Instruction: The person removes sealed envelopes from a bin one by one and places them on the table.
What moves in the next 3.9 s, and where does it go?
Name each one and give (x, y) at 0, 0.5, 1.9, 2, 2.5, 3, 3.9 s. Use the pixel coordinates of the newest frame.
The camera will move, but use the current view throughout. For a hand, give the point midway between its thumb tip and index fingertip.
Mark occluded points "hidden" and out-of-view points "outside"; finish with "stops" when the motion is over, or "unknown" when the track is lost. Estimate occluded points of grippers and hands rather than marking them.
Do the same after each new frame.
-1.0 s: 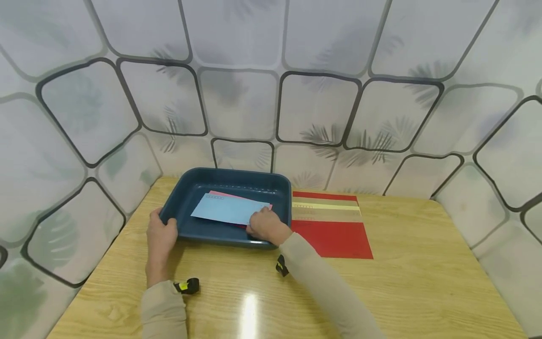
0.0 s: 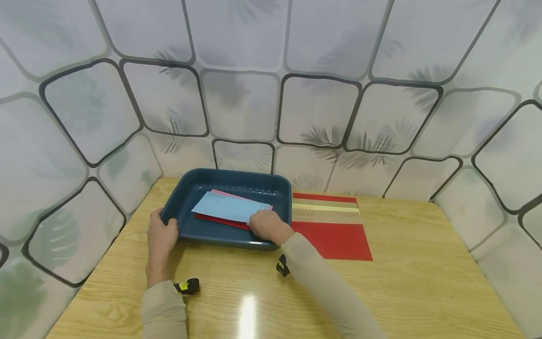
light blue envelope: (231, 207) (231, 207) (231, 204) (231, 206) (234, 206) (238, 204) (252, 198)
right hand: (254, 228) (254, 226) (260, 216) (262, 214) (264, 204) (267, 202) (283, 200)

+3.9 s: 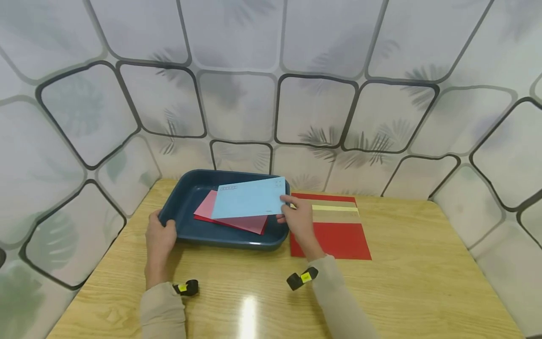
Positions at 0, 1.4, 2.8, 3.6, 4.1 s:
light blue envelope: (250, 199) (270, 200) (327, 199) (337, 201) (341, 207)
right hand: (281, 200) (306, 205) (364, 210) (375, 213) (381, 216)

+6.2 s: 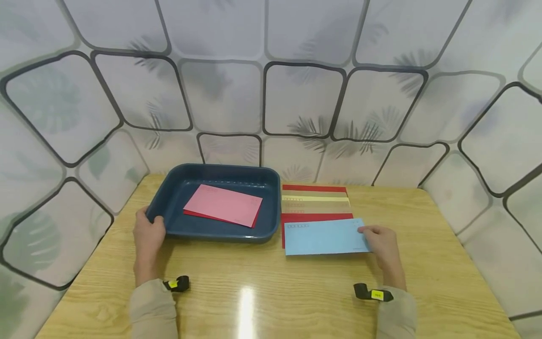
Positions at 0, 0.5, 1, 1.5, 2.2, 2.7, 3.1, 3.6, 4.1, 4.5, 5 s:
right hand: (362, 230) (358, 232) (355, 237) (352, 238) stops

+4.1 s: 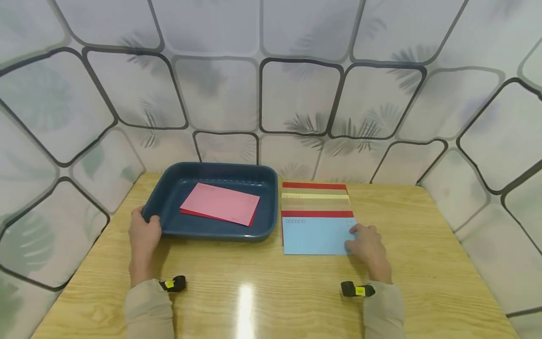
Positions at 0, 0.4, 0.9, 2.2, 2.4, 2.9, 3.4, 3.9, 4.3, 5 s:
right hand: (350, 239) (350, 239) (348, 238) (345, 225) (338, 219) (309, 209) (272, 203) (244, 211) (239, 210) (232, 204)

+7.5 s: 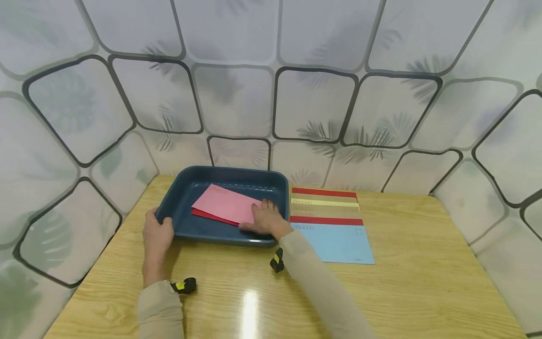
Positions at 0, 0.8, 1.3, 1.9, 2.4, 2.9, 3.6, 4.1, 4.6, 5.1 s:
pink envelope: hidden (230, 202) (229, 204) (225, 204) (228, 203) (229, 202) (235, 200) (257, 192) (279, 202) (290, 208)

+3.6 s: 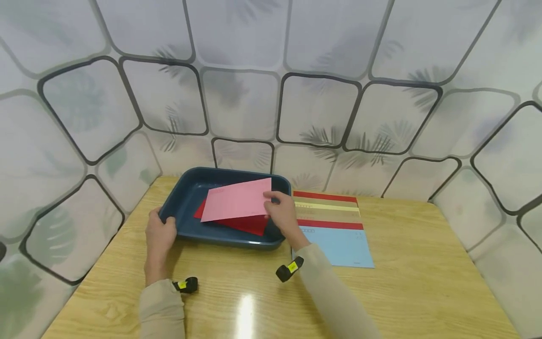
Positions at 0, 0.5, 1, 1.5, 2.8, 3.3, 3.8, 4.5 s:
pink envelope: (238, 201) (260, 194) (282, 204) (292, 211) (343, 239) (343, 251) (333, 251) (332, 251)
right hand: (265, 198) (290, 198) (312, 208) (322, 213) (372, 240) (373, 247) (363, 248) (362, 248)

